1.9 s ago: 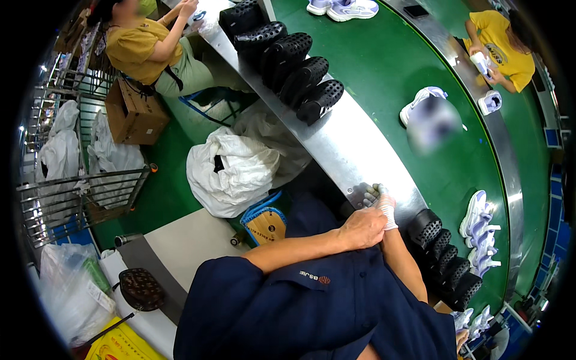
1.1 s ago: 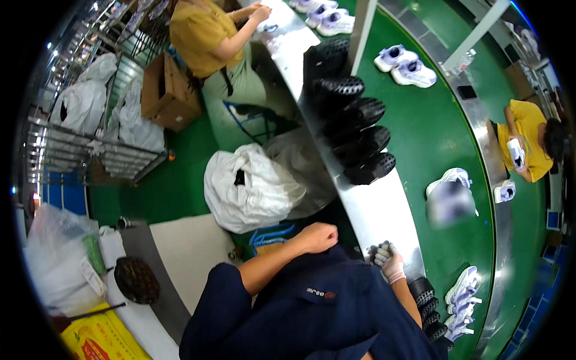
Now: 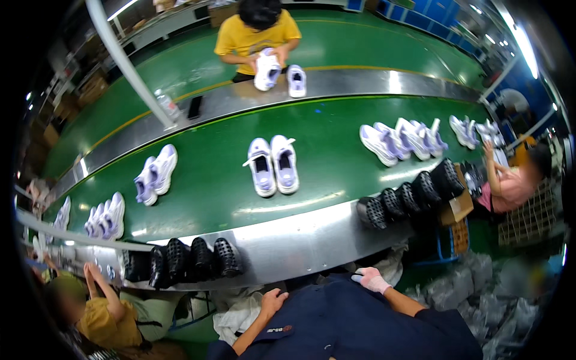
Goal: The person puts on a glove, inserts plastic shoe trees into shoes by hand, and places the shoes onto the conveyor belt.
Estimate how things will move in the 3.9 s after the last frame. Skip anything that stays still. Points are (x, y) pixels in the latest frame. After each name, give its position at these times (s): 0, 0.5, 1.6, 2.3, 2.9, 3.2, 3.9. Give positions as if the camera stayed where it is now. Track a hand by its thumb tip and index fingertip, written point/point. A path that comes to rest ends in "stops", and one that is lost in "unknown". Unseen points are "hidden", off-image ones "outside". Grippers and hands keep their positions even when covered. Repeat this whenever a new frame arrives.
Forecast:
white and lavender sneaker, left foot: (378, 145) (378, 145) (378, 145) (378, 145) (368, 143) (343, 148) (292, 223)
white and lavender sneaker, right foot: (394, 141) (394, 141) (394, 141) (394, 141) (383, 136) (365, 143) (321, 222)
left hand: (287, 294)/(281, 294) (300, 294)/(304, 285) (272, 335)/(273, 337) (266, 322)/(262, 323) (290, 323)/(289, 322) (298, 286)/(296, 283) (295, 228)/(286, 214)
right hand: (351, 278)/(354, 276) (352, 271)/(355, 267) (374, 305)/(384, 305) (387, 208)/(389, 203) (386, 158)/(384, 154) (361, 162)/(359, 158) (312, 253)/(314, 246)

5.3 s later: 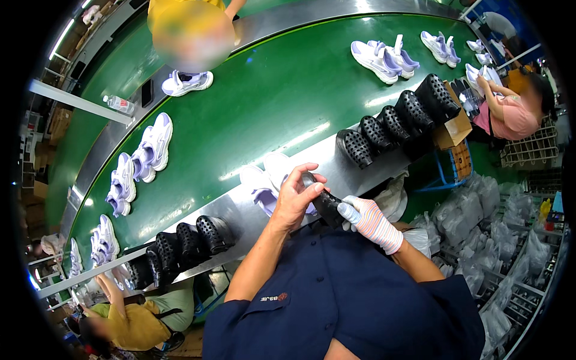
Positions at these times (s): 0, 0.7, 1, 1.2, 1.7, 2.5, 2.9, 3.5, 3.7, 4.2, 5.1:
white and lavender sneaker, right foot: (283, 173) (301, 190) (305, 169) (301, 173) (304, 170) (309, 171) (305, 172) (312, 172) (309, 171) (313, 168) (307, 176)
black perforated plastic shoe tree: (324, 202) (309, 185) (309, 181) (310, 179) (311, 174) (308, 173) (306, 173) (313, 173) (312, 174) (327, 166) (359, 150)
left hand: (320, 186)/(315, 166) (298, 173)/(294, 172) (313, 170)/(308, 169) (308, 168)/(303, 158) (302, 182)/(289, 172) (312, 170)/(304, 157) (301, 156)/(296, 165) (301, 152)/(304, 164) (303, 155)/(305, 168) (314, 158)/(310, 169) (291, 145)/(287, 149)
right hand: (336, 207)/(340, 214) (317, 197)/(329, 195) (308, 184)/(314, 182) (308, 183)/(312, 179) (316, 179)/(323, 174) (318, 178)/(323, 175) (319, 177)/(322, 175) (320, 174)/(327, 174) (321, 179)/(326, 176) (316, 174)/(319, 175) (369, 173)/(382, 177)

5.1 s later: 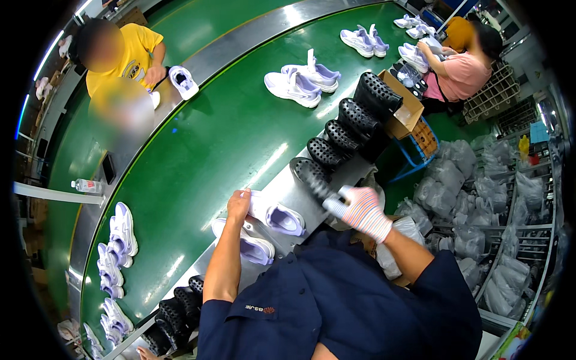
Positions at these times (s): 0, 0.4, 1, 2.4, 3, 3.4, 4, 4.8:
white and lavender sneaker, left foot: (248, 244) (248, 244) (248, 244) (248, 244) (248, 244) (248, 244) (246, 223) (220, 245)
white and lavender sneaker, right foot: (275, 214) (278, 210) (278, 210) (279, 205) (283, 202) (279, 202) (276, 206) (274, 202)
black perforated plastic shoe tree: (341, 134) (341, 134) (347, 134) (290, 207) (290, 205) (291, 206) hidden hidden
black perforated plastic shoe tree: (172, 316) (172, 316) (172, 316) (172, 316) (172, 316) (172, 316) (172, 316) (192, 267)
left hand: (250, 188)/(249, 191) (244, 193)/(237, 187) (256, 200)/(252, 194) (284, 200)/(278, 202) (292, 218)/(266, 202) (283, 215)/(273, 213) (280, 249)/(262, 241) (216, 286)/(198, 291)
right hand: (328, 204)/(344, 202) (337, 169)/(354, 165) (354, 151)/(367, 148) (298, 217)/(303, 213) (297, 209)/(305, 200) (294, 207)/(299, 204) (286, 215)/(294, 206) (235, 249)/(231, 247)

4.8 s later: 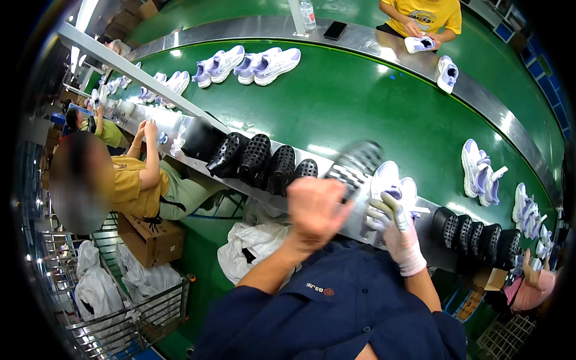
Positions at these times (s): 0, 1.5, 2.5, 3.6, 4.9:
white and lavender sneaker, left foot: (384, 186) (385, 194) (385, 199) (403, 200) (440, 61)
white and lavender sneaker, right foot: (408, 200) (408, 200) (408, 200) (422, 214) (419, 63)
white and lavender sneaker, right foot: (490, 182) (490, 182) (490, 182) (490, 182) (478, 171)
black perforated plastic shoe tree: (354, 168) (379, 207) hidden hidden hidden
left hand: (353, 204)/(344, 189) (380, 200)/(377, 197) (392, 162)/(380, 172) (375, 224)/(382, 207) (372, 197)/(372, 192)
right hand: (398, 205)/(382, 197) (385, 217)/(386, 217) (380, 219)/(382, 217) (404, 230)/(415, 224) (466, 188)/(466, 174)

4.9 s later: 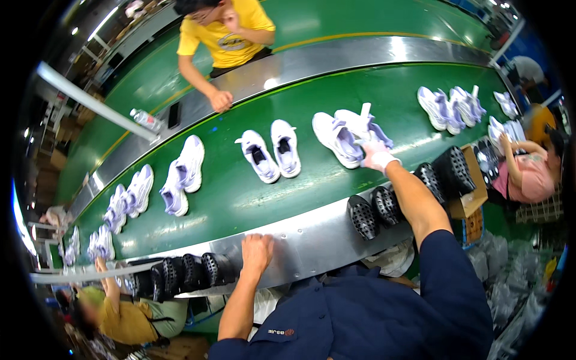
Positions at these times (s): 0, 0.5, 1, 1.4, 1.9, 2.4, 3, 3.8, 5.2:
white and lavender sneaker, left foot: (337, 139) (325, 135) (282, 205) (258, 229) (257, 231) (258, 241) stops
white and lavender sneaker, right foot: (364, 130) (351, 144) (306, 217) (296, 241) (292, 246) (292, 246) (292, 246) (300, 247) (309, 230)
black perforated plastic shoe tree: (428, 181) (428, 181) (428, 181) (428, 181) (428, 181) (354, 254) (319, 276) (318, 250) (320, 238)
left hand: (272, 243)/(270, 239) (278, 277)/(275, 271) (271, 231)/(263, 218) (291, 240)/(279, 222) (292, 242)/(286, 230) (340, 273)/(346, 233) (309, 283)/(317, 267) (303, 240)/(301, 238) (310, 241)/(302, 239)
right hand: (364, 156)/(355, 143) (336, 148)/(342, 145) (303, 236)/(309, 229) (292, 265)/(291, 252) (429, 201)/(444, 194) (369, 271)/(378, 251) (321, 289)/(335, 278) (328, 259)/(342, 258) (324, 239)/(331, 236)

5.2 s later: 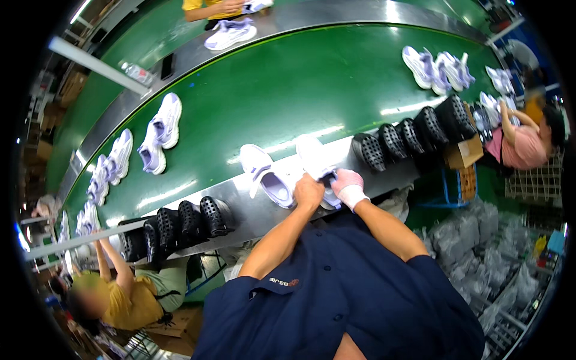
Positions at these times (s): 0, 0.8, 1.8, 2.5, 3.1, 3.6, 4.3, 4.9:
white and lavender sneaker, left foot: (266, 175) (266, 175) (266, 175) (277, 181) (281, 174) stops
white and lavender sneaker, right foot: (318, 169) (310, 169) (310, 169) (305, 172) (296, 176) (289, 175) (298, 171) (298, 171)
black perforated plastic shoe tree: (152, 239) (152, 239) (152, 239) (152, 239) (150, 241) (136, 247) (259, 216) (292, 212)
left hand: (318, 182)/(309, 181) (198, 233)/(181, 228) (182, 233)/(169, 230) (259, 169)/(259, 170) (153, 260)/(145, 259) (147, 266)/(135, 264) (232, 177)/(242, 162) (271, 172)/(266, 170)
right hand: (332, 180)/(338, 178) (347, 171)/(349, 165) (328, 179)/(330, 173) (319, 166)/(321, 158) (304, 176)/(301, 172) (285, 184)/(283, 179) (258, 211)/(253, 203) (292, 217)/(305, 211)

